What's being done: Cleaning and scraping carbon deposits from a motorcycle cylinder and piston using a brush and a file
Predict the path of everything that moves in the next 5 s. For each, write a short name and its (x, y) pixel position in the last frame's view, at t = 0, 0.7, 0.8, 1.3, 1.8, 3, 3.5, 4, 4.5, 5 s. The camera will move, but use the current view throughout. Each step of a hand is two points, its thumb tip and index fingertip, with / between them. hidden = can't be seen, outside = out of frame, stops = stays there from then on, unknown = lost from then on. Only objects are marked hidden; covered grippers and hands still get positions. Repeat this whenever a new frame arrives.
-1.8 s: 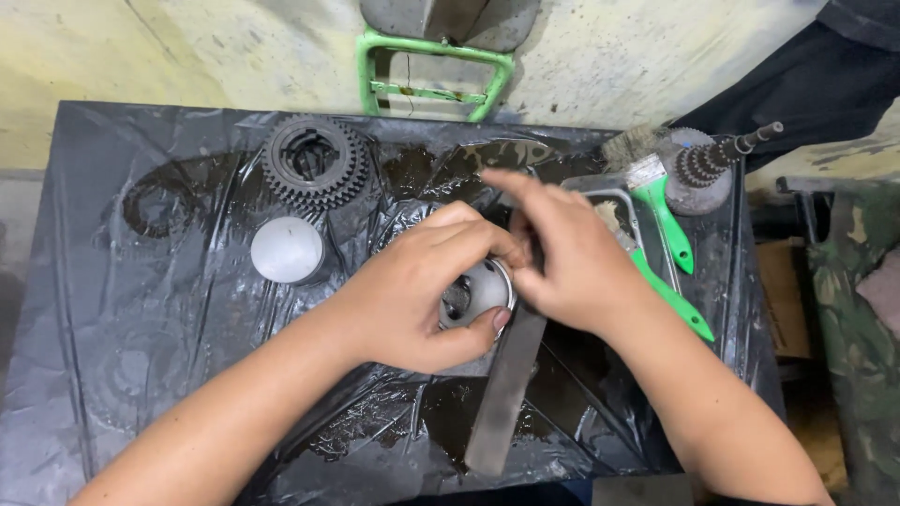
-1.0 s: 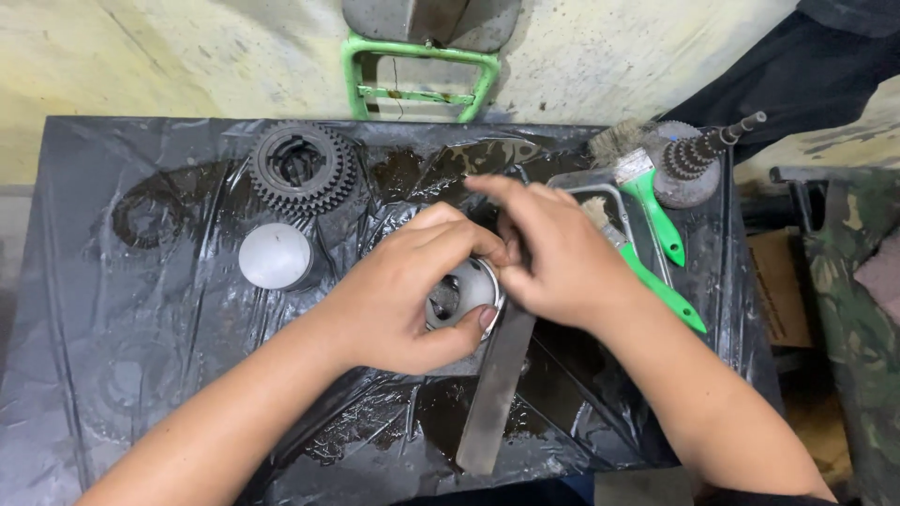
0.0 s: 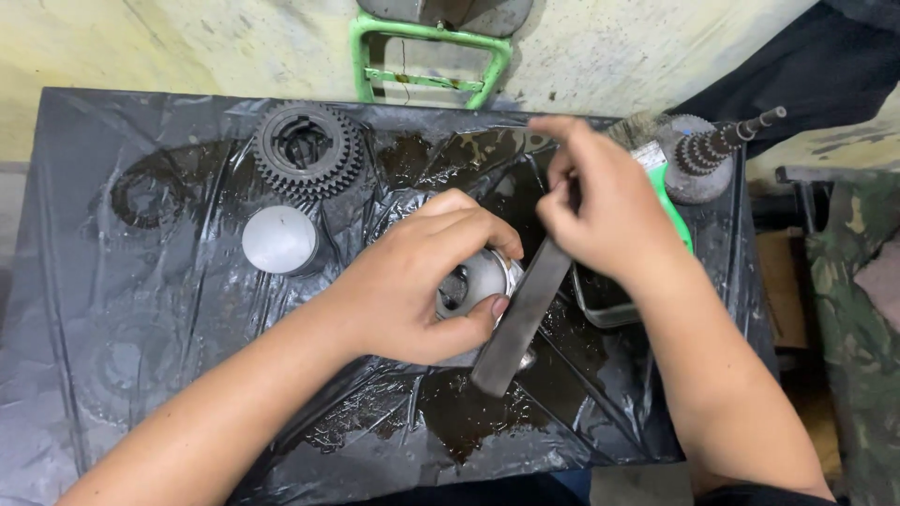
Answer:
flat metal file: (530, 298) (541, 281) (537, 287) (518, 317) (513, 336) (510, 348) (513, 339) (525, 304) (519, 323) (509, 362)
left hand: (496, 300)/(513, 259) (495, 298)/(509, 264) (496, 298)/(510, 264) (496, 298)/(509, 269) (495, 297)/(506, 272) (497, 294)/(508, 269) (495, 298)/(505, 270) (493, 295)/(507, 270) (490, 291)/(505, 259) (539, 287)/(523, 230)
right hand: (562, 197)/(530, 130) (568, 180)/(538, 115) (566, 184)/(538, 125) (546, 204)/(511, 140) (539, 218)/(495, 154) (513, 238)/(476, 164) (529, 218)/(484, 160) (544, 195)/(512, 122) (543, 204)/(507, 128) (533, 242)/(479, 157)

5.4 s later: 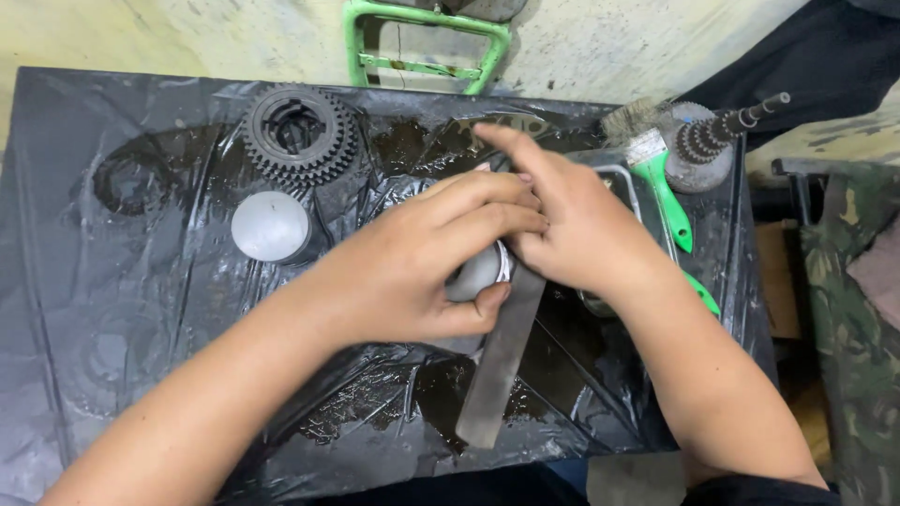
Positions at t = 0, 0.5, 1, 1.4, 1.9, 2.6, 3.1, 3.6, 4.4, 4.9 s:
flat metal file: (506, 349) (517, 307) (511, 325) (509, 337) (511, 343) (507, 349) (521, 306) (505, 345) (505, 354) (515, 317)
left hand: (501, 289)/(541, 227) (489, 277)/(537, 220) (515, 260)/(528, 213) (507, 295)/(545, 237) (503, 293)/(545, 245) (506, 293)/(542, 250) stops
right hand: (527, 230)/(475, 131) (534, 181)/(499, 92) (516, 173)/(498, 162) (517, 174)/(509, 186) (515, 184)/(501, 185) (504, 220)/(490, 114) (544, 160)/(529, 86) (517, 213)/(500, 107) (514, 220)/(484, 116) (534, 174)/(527, 78)

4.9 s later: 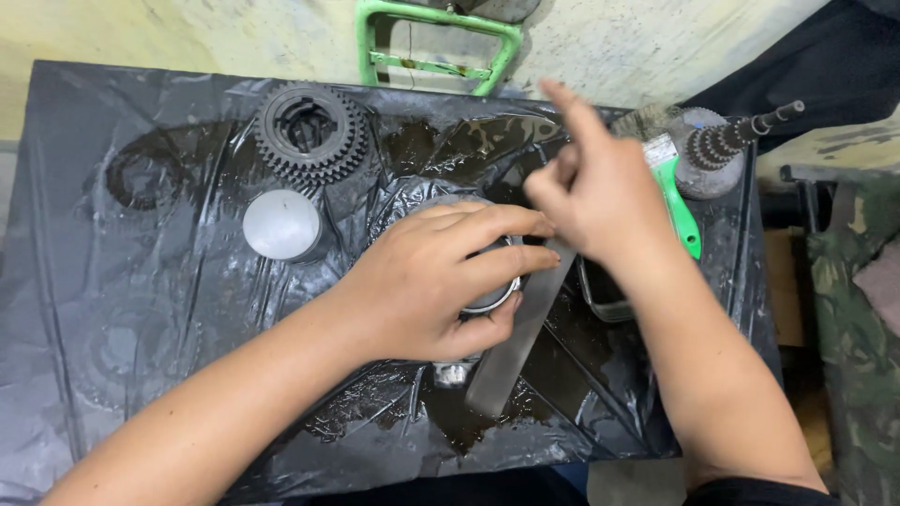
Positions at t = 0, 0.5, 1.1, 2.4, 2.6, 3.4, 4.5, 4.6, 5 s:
flat metal file: (523, 320) (543, 292) (511, 348) (500, 374) (524, 324) (534, 305) (515, 342) (524, 326) (528, 317)
left hand: (512, 296)/(550, 257) (513, 293)/(552, 259) (510, 294)/(554, 259) (510, 291)/(547, 258) (512, 292)/(544, 265) (510, 292)/(543, 262) (512, 291)/(542, 270) (508, 313)/(545, 271) (463, 357)/(533, 254)
right hand: (546, 178)/(541, 82) (577, 153)/(579, 57) (529, 209)/(523, 101) (525, 215)/(543, 99) (570, 161)/(572, 66) (569, 157)/(576, 60) (540, 185)/(540, 79) (553, 172)/(561, 60) (555, 167)/(557, 65)

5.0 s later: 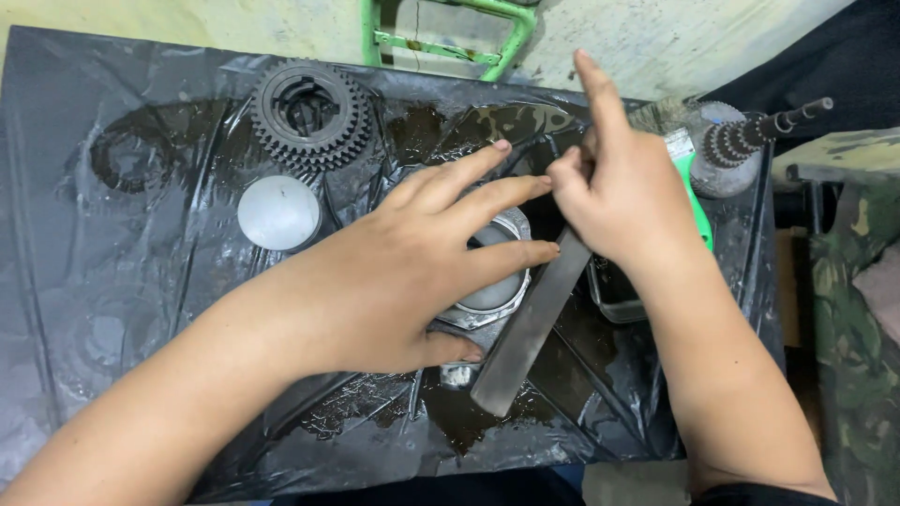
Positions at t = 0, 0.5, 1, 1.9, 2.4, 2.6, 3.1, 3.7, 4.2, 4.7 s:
flat metal file: (534, 318) (536, 316) (546, 297) (515, 356) (514, 354) (536, 303) (511, 369) (540, 293) (526, 318) (514, 368)
left hand: (468, 359)/(547, 254) (528, 323)/(551, 235) (524, 285)/(546, 248) (523, 280)/(551, 252) (521, 278)/(551, 251) (523, 276)/(548, 252) (519, 278)/(547, 254) (519, 280)/(546, 254) (519, 278)/(542, 254) (512, 277)/(546, 254)
right hand: (570, 161)/(577, 52) (578, 156)/(589, 46) (591, 136)/(609, 28) (529, 184)/(532, 70) (533, 182)/(534, 69) (567, 138)/(587, 37) (514, 191)/(514, 92) (570, 137)/(578, 41) (551, 149)/(566, 45) (529, 189)/(512, 87)

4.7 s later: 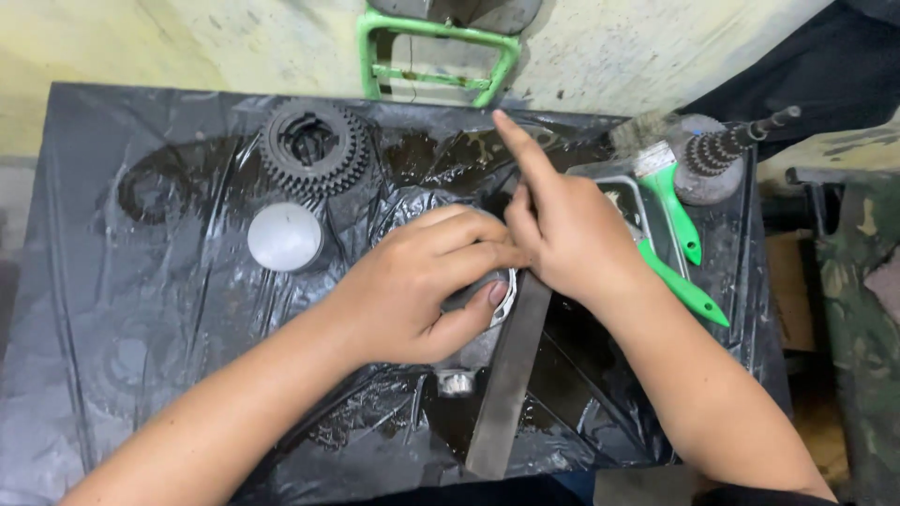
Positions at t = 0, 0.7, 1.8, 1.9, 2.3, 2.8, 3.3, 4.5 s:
flat metal file: (512, 374) (523, 330) (533, 320) (535, 317) (538, 315) (533, 310) (576, 250) (523, 304)
right hand: (519, 205)/(498, 113) (535, 163)/(524, 108) (534, 169)/(510, 153) (537, 156)/(510, 158) (541, 149)/(511, 156) (515, 190)/(510, 146) (627, 121)/(603, 99) (562, 169)/(533, 121)

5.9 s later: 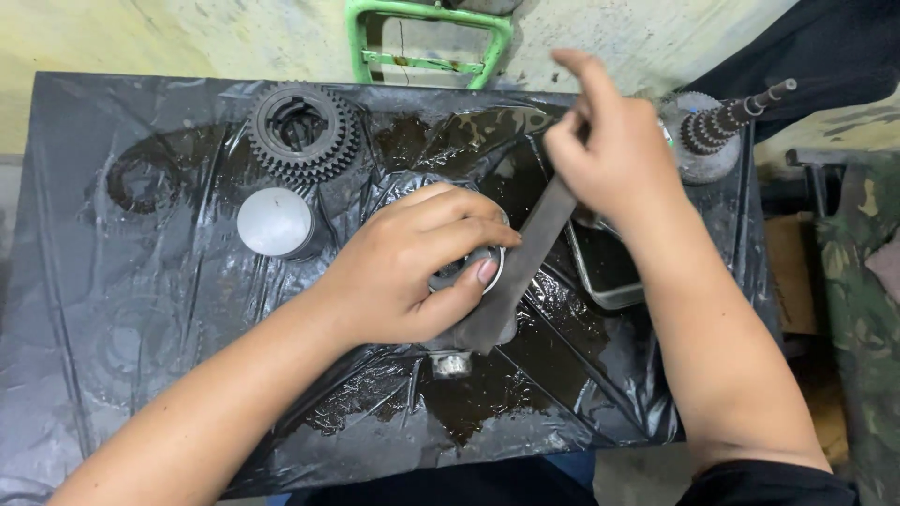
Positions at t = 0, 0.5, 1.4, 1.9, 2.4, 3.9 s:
flat metal file: (529, 256) (531, 252) (512, 305) (509, 378) (495, 376) (534, 270)
left hand: (489, 263)/(515, 243) (497, 276)/(515, 242) (445, 241)/(505, 220) (445, 245)/(503, 225) (438, 240)/(502, 227) (460, 239)/(502, 235)
right hand: (572, 124)/(550, 57) (580, 126)/(564, 61) (653, 199)/(708, 137) (566, 469)/(582, 385) (540, 413)/(566, 386) (538, 140)/(537, 93)

